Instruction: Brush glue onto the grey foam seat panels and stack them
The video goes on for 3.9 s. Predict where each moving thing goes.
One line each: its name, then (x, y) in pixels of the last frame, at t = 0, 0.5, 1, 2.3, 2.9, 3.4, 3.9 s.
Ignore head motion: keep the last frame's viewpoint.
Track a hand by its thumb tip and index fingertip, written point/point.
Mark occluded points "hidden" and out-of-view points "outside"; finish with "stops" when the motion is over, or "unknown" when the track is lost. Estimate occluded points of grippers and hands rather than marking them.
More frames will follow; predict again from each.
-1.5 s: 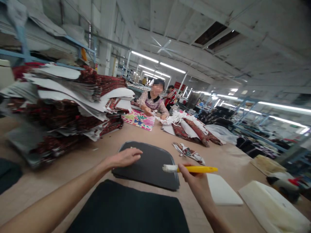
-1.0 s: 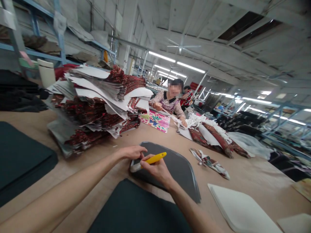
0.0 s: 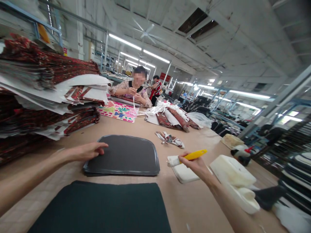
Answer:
yellow-handled glue brush: (188, 157) (175, 164) (167, 142) (152, 135) (168, 148) (173, 153) (160, 137)
grey foam seat panel: (124, 156) (124, 156) (124, 156) (124, 156) (124, 156) (122, 145) (129, 143)
left hand: (99, 154)/(108, 148) (107, 174)/(117, 159) (104, 174)/(115, 161) (104, 176)/(113, 167) (106, 171)/(110, 169) (109, 156)/(109, 159) (104, 147)/(107, 144)
right hand: (180, 158)/(180, 159) (168, 166)/(168, 166) (161, 142)/(160, 144) (147, 134)/(149, 137) (162, 145)/(164, 149) (167, 155)/(166, 142) (155, 139)/(153, 132)

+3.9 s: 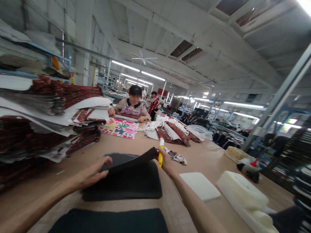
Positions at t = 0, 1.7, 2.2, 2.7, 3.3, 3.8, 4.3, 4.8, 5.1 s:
yellow-handled glue brush: (161, 154) hidden hidden hidden outside outside outside outside outside
grey foam seat panel: (130, 162) hidden hidden outside outside outside outside outside outside

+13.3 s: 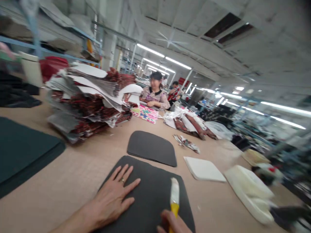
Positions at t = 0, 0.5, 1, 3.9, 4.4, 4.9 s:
yellow-handled glue brush: hidden (153, 194) (181, 199) outside outside outside
grey panel with brown leather face: hidden hidden hidden (154, 228) (218, 210) (160, 199)

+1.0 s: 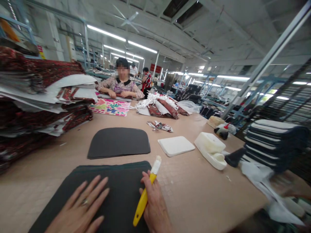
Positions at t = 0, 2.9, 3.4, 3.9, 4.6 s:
yellow-handled glue brush: (148, 189) outside outside outside outside
grey panel with brown leather face: hidden outside (151, 204) (103, 213) (96, 231)
right hand: (146, 190)/(141, 176) outside outside outside outside

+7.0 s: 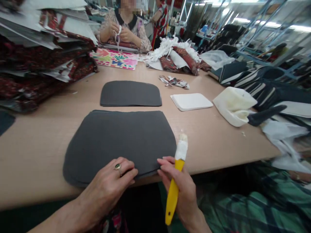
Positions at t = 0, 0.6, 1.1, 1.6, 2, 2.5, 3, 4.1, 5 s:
yellow-handled glue brush: (176, 177) (150, 176) (147, 175) (144, 175) (141, 175) (141, 164) (146, 163) (147, 187) (154, 182)
grey panel with brown leather face: (122, 142) (115, 141) (116, 147) (120, 149) (121, 144) (120, 144) (114, 141) stops
left hand: (132, 176)/(138, 174) (119, 176)/(128, 181) (115, 118)/(120, 117) (128, 112)/(129, 113) (129, 113)/(130, 114) (128, 113)/(130, 113) (117, 168)/(122, 171) (117, 169)/(117, 176) (114, 164)/(116, 172)
right hand: (163, 172)/(159, 166) (145, 178)/(135, 175) unknown

